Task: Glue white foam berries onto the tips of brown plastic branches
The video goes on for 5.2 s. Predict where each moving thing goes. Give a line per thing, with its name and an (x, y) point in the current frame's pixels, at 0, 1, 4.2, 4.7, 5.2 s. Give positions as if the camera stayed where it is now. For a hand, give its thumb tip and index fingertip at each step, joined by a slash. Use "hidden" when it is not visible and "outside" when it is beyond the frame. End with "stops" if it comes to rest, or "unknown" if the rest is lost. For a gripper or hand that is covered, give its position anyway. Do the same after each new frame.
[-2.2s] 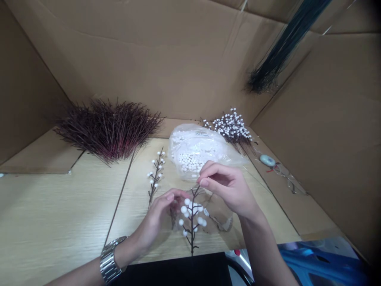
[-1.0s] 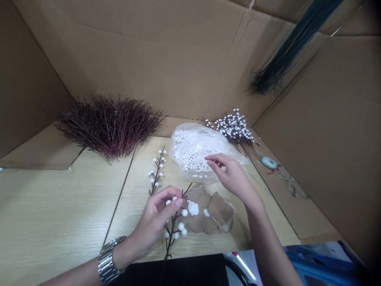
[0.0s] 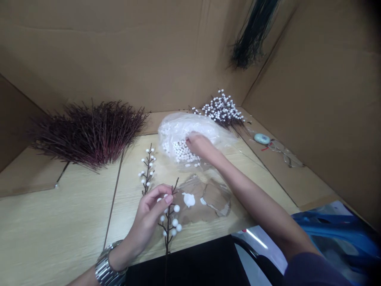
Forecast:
brown branch with white berries: (168, 218) (169, 217) (167, 221) (163, 224) (162, 240)
white foam berry: hidden (179, 190) (178, 193) (175, 193) (179, 221)
left hand: (171, 195)/(172, 197) (172, 196)/(173, 197) (173, 196)/(172, 203) (172, 196)/(170, 203) (171, 220)/(172, 225)
right hand: (187, 140)/(186, 143) (182, 192)/(179, 187) unknown

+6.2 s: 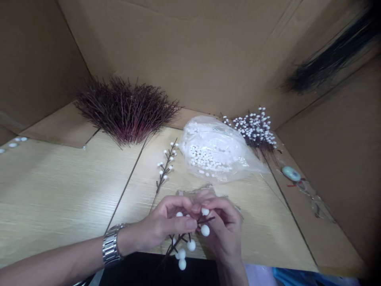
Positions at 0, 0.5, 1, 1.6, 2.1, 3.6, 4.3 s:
brown branch with white berries: (181, 237) (182, 235) (182, 233) (182, 231) (181, 231) (181, 238) (192, 242)
white foam berry: (205, 230) (205, 228) (205, 223) (205, 222) (205, 223) (205, 228) (207, 215)
left hand: (200, 224)/(196, 219) (198, 220)/(196, 219) (198, 217)/(197, 219) (199, 212)/(196, 216) (198, 214)/(194, 219) (200, 221)/(198, 227) (202, 218)/(202, 215)
right hand: (205, 212)/(205, 210) (205, 213)/(204, 209) (203, 210)/(204, 208) (203, 209)/(203, 205) (202, 208)/(199, 205) (218, 221)/(211, 218) (209, 197)/(208, 200)

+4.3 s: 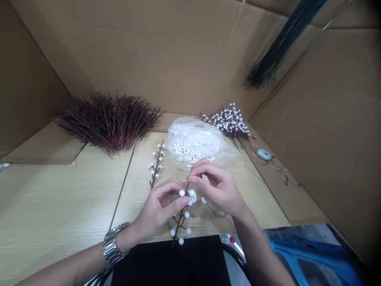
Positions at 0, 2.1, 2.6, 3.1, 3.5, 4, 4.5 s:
brown branch with white berries: (182, 214) hidden (235, 127) (212, 123) stops
left hand: (189, 197)/(188, 195) (217, 162)/(205, 143) (130, 182)/(127, 179) (148, 178)/(141, 173) (160, 178)/(153, 180) (153, 184)/(147, 185) (153, 186)/(149, 193)

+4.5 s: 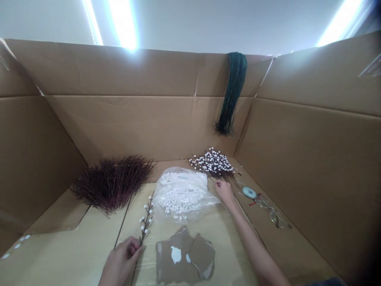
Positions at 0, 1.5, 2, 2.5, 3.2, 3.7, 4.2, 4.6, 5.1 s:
brown branch with white berries: (146, 220) (138, 231) (133, 236) stops
left hand: (143, 245)/(139, 254) (120, 255)/(117, 265) unknown
right hand: (213, 184)/(215, 183) (211, 186)/(207, 183) (214, 184)/(208, 180) (212, 185)/(207, 182) (211, 188)/(207, 185) stops

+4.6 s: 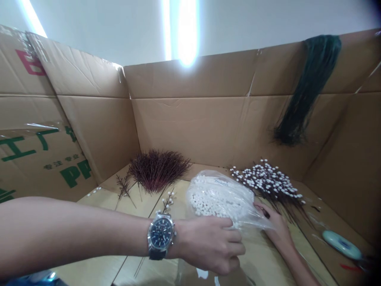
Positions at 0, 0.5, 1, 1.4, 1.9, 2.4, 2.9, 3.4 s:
left hand: (235, 257)/(223, 259) (231, 254)/(220, 254) (232, 253)/(223, 254) (233, 253)/(224, 253) (232, 252)/(224, 252) (234, 254)/(225, 255) (242, 267)/(232, 268) (244, 285)/(233, 285)

